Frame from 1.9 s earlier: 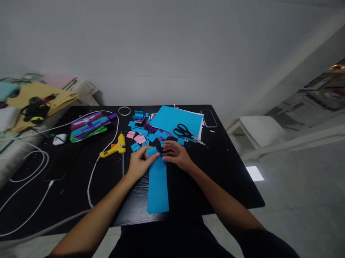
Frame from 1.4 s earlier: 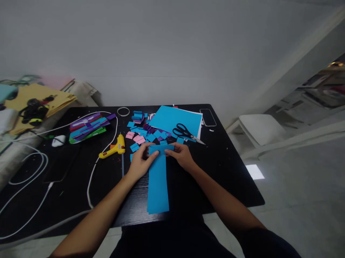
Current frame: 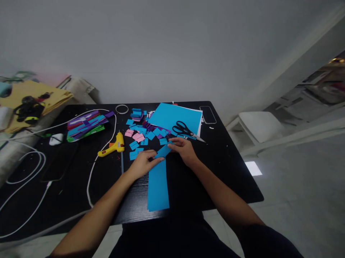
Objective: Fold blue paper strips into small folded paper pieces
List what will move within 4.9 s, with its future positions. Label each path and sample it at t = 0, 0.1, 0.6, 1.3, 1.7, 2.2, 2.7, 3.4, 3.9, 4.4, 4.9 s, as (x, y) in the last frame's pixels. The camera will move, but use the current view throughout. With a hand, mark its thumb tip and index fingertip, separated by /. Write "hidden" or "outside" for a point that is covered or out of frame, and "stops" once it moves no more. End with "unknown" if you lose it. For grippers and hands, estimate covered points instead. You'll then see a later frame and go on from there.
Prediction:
narrow blue paper strip with slits: (163, 151) (164, 150) (164, 150) (164, 150) (165, 150) (161, 167) (161, 168) (161, 164) (160, 161) (161, 158) (168, 147)
left hand: (164, 158)/(155, 164) (164, 157)/(155, 163) (162, 155)/(152, 164) (162, 154)/(154, 164) (160, 153)/(158, 155) (161, 153)/(162, 152) (162, 155)/(161, 155) (161, 153)/(159, 156) (158, 150)/(156, 153) (158, 148)/(156, 151) (163, 155)/(160, 156)
right hand: (167, 145)/(168, 142) (168, 144)/(169, 141) (167, 144)/(169, 142) (168, 144)/(170, 142) (168, 144)/(169, 142) (161, 158)/(165, 149) (161, 160)/(165, 150) (159, 159)/(166, 152) (158, 158)/(163, 159) (160, 152)/(164, 155) (170, 140)/(172, 144)

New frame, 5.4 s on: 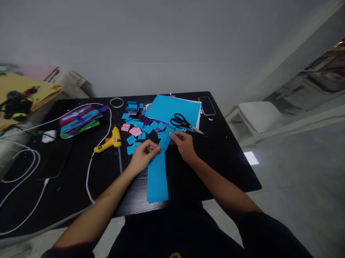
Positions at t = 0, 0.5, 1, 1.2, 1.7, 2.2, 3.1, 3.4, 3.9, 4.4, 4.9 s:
narrow blue paper strip with slits: (166, 140) (166, 138) (163, 141) (163, 141) (163, 141) (166, 138) (161, 143) (156, 139) (158, 135) (160, 135) (160, 139)
left hand: (162, 148)/(157, 150) (160, 146)/(151, 145) (165, 149)/(162, 145) (166, 150)/(162, 148) (166, 152)/(162, 149) (164, 148)/(162, 151) (161, 146)/(157, 147) (159, 144)/(152, 142) (148, 140)/(148, 139) (138, 149)/(137, 144) (140, 148)/(134, 144)
right hand: (169, 133)/(169, 137) (169, 132)/(170, 136) (166, 135)/(167, 138) (166, 135)/(167, 138) (167, 134)/(167, 138) (169, 133)/(169, 136) (163, 138)/(165, 139) (160, 145)/(165, 138) (161, 145)/(164, 139) stops

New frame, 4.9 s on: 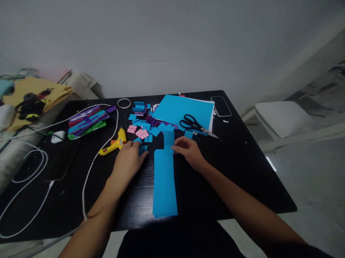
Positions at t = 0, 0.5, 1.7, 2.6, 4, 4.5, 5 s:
narrow blue paper strip with slits: (169, 142) (171, 140) (170, 160) (171, 160) (169, 159) (167, 159) (164, 163)
small folded blue paper piece: (143, 148) (156, 142) hidden hidden hidden hidden hidden
left hand: (146, 151)/(141, 146) (157, 148)/(153, 139) (161, 151)/(162, 145) (155, 146)/(156, 141) (162, 151)/(161, 147) stops
right hand: (171, 147)/(175, 145) (171, 146)/(176, 146) (170, 148)/(167, 150) (166, 156)/(169, 153) (169, 149)/(169, 149) (169, 150)/(169, 145) (169, 154)/(168, 148)

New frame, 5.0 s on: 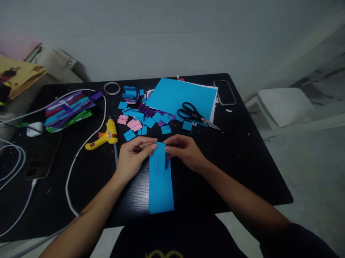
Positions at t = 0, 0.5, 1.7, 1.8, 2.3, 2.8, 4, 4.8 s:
left hand: (157, 145)/(156, 141) (158, 147)/(156, 143) (156, 147)/(151, 147) (156, 147)/(151, 147) (159, 146)/(155, 146) (160, 148)/(155, 146) (157, 149)/(161, 145) (159, 147)/(160, 145)
right hand: (165, 150)/(164, 143) (165, 151)/(163, 145) (166, 160)/(160, 143) (165, 161)/(161, 142) (164, 153)/(160, 146) (167, 149)/(160, 150) (166, 146)/(164, 142) (167, 145)/(162, 142)

